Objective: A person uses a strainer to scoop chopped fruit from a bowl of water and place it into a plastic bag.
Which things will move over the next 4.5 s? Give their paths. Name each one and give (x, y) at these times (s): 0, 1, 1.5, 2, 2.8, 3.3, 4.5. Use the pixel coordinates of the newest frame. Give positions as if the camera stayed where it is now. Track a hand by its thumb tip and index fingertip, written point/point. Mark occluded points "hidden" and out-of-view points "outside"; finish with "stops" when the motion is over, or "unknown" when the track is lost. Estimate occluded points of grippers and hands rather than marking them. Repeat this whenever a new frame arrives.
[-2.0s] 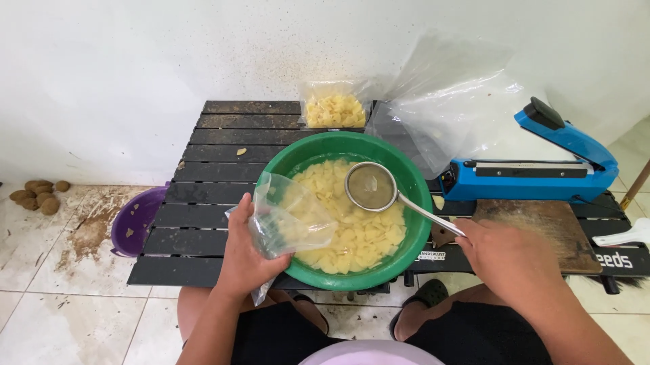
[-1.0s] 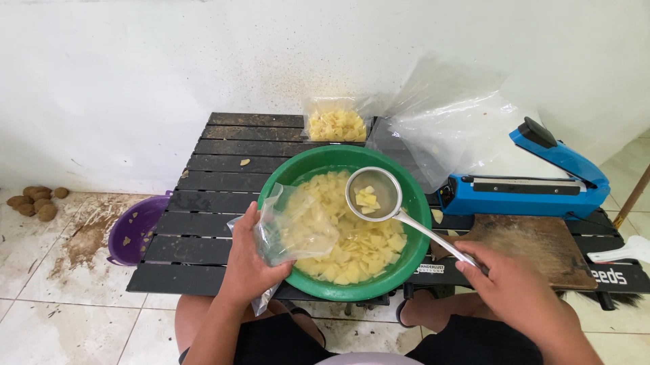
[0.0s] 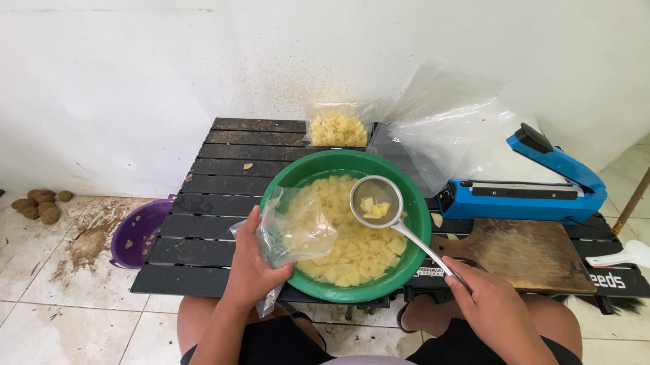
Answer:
metal mesh strainer: (384, 209) (312, 220) (311, 214) (335, 199) (372, 223) (361, 238) (380, 205)
right hand: (452, 282)/(447, 263) (407, 296)/(395, 269) (411, 296)/(395, 267) (427, 285)/(416, 258) (457, 271)/(444, 261) (451, 283)/(437, 275) (449, 282)/(447, 264)

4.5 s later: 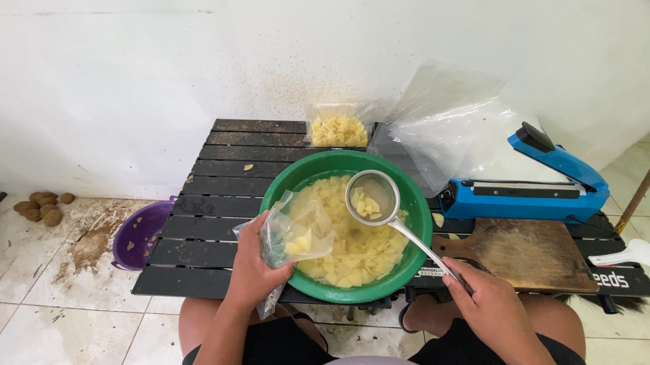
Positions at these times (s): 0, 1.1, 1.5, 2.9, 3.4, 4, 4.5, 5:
metal mesh strainer: (380, 205) (377, 213) (377, 207) (369, 206) (371, 204) (371, 199) stops
right hand: (449, 282)/(447, 264) (450, 282)/(447, 268) (445, 284)/(444, 265) (438, 278)/(436, 259) (440, 273)/(437, 257) (433, 270)/(433, 254) stops

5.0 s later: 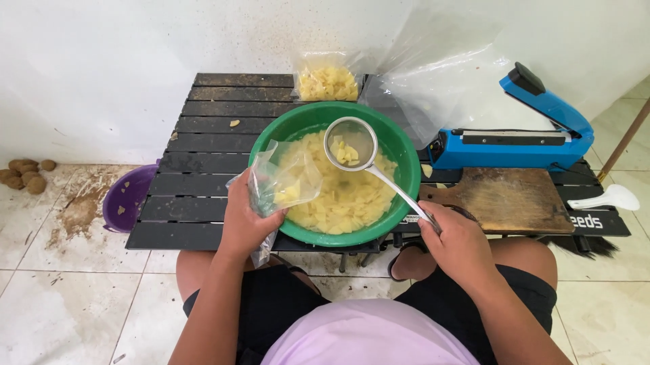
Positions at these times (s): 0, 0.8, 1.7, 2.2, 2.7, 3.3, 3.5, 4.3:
metal mesh strainer: (357, 151) (356, 162) (326, 151) (304, 160) (303, 165) (299, 172) (298, 174) (273, 179)
clear open plastic bag: (281, 184) (282, 184) (281, 186) (281, 188) (282, 186) (280, 190) (280, 190) (257, 195)
left hand: (294, 214)/(258, 167) (284, 214)/(260, 169) (285, 215)/(259, 171) (286, 215)/(260, 171) (286, 214)/(260, 171) (285, 214)/(258, 171) (285, 215)/(259, 172) (270, 220)/(239, 172)
right hand: (421, 221)/(420, 204) (425, 230)/(423, 212) (413, 224)/(412, 203) (404, 229)/(390, 203) (405, 230)/(387, 203) (403, 229)/(384, 204) (403, 228)/(385, 204) (386, 225)/(364, 203)

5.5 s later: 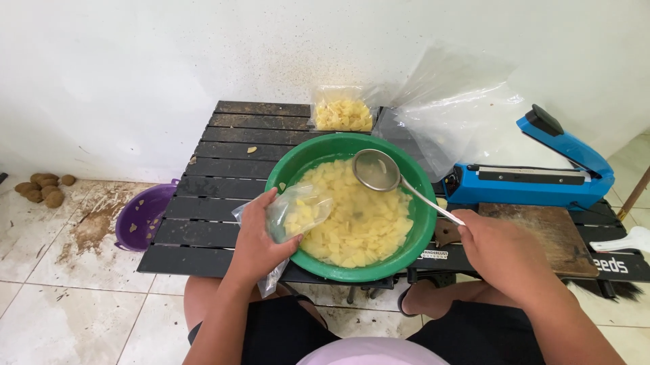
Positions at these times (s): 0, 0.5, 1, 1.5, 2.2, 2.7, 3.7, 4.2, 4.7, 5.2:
metal mesh strainer: (384, 174) (361, 208) (372, 201) (377, 187) (378, 180) (377, 179) (379, 188) (387, 181) (380, 180) (386, 189)
right hand: (466, 231)/(460, 221) (449, 247)/(439, 241) (454, 258)/(447, 250) (441, 258)/(433, 240) (435, 257)/(432, 237) (434, 254)/(432, 236) (451, 263)/(437, 238) (458, 264)/(446, 237) (453, 259)/(441, 234) (454, 267)/(444, 242)

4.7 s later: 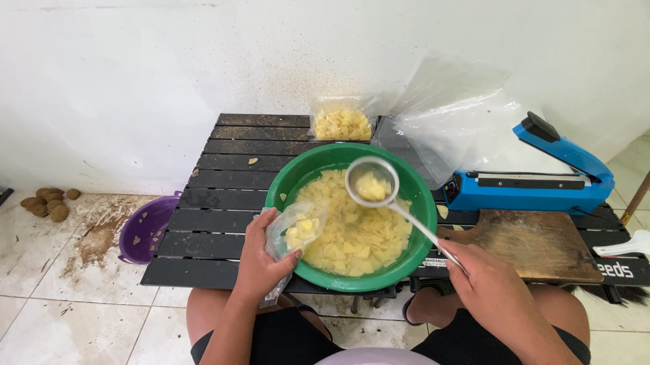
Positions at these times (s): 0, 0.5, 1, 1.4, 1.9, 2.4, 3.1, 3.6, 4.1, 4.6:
metal mesh strainer: (379, 189) (385, 197) (391, 159) (382, 195) (390, 157) (384, 187) (377, 195) (391, 186) (380, 192) (375, 195)
right hand: (454, 266)/(441, 242) (456, 275)/(445, 250) (459, 258)/(454, 230) (452, 270)/(440, 246) (457, 254)/(454, 228) (457, 265)/(448, 244) (452, 262)/(441, 243) (456, 258)/(450, 239) (451, 266)/(440, 245) (448, 266)/(438, 247)

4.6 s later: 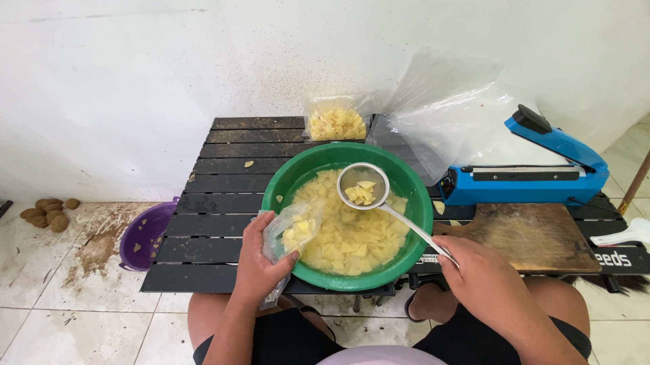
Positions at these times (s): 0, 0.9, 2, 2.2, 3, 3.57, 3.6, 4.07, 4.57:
metal mesh strainer: (370, 193) (372, 188) (325, 222) (293, 220) (285, 212) (283, 216) (283, 216) (312, 186) (379, 184)
clear open plastic bag: (290, 231) (291, 230) (283, 235) (279, 233) (276, 232) (275, 231) (275, 231) (285, 231) (285, 232)
left hand: (296, 256)/(270, 217) (296, 256)/(270, 215) (294, 259)/(265, 210) (295, 257)/(268, 213) (295, 259)/(254, 208) (294, 257)/(244, 207) stops
right hand: (445, 261)/(434, 243) (442, 260)/(435, 240) (445, 268)/(424, 250) (418, 282)/(393, 243) (404, 270)/(382, 245) (401, 268)/(378, 247) (400, 267)/(377, 247) (436, 252)/(418, 231) (468, 248)/(453, 225)

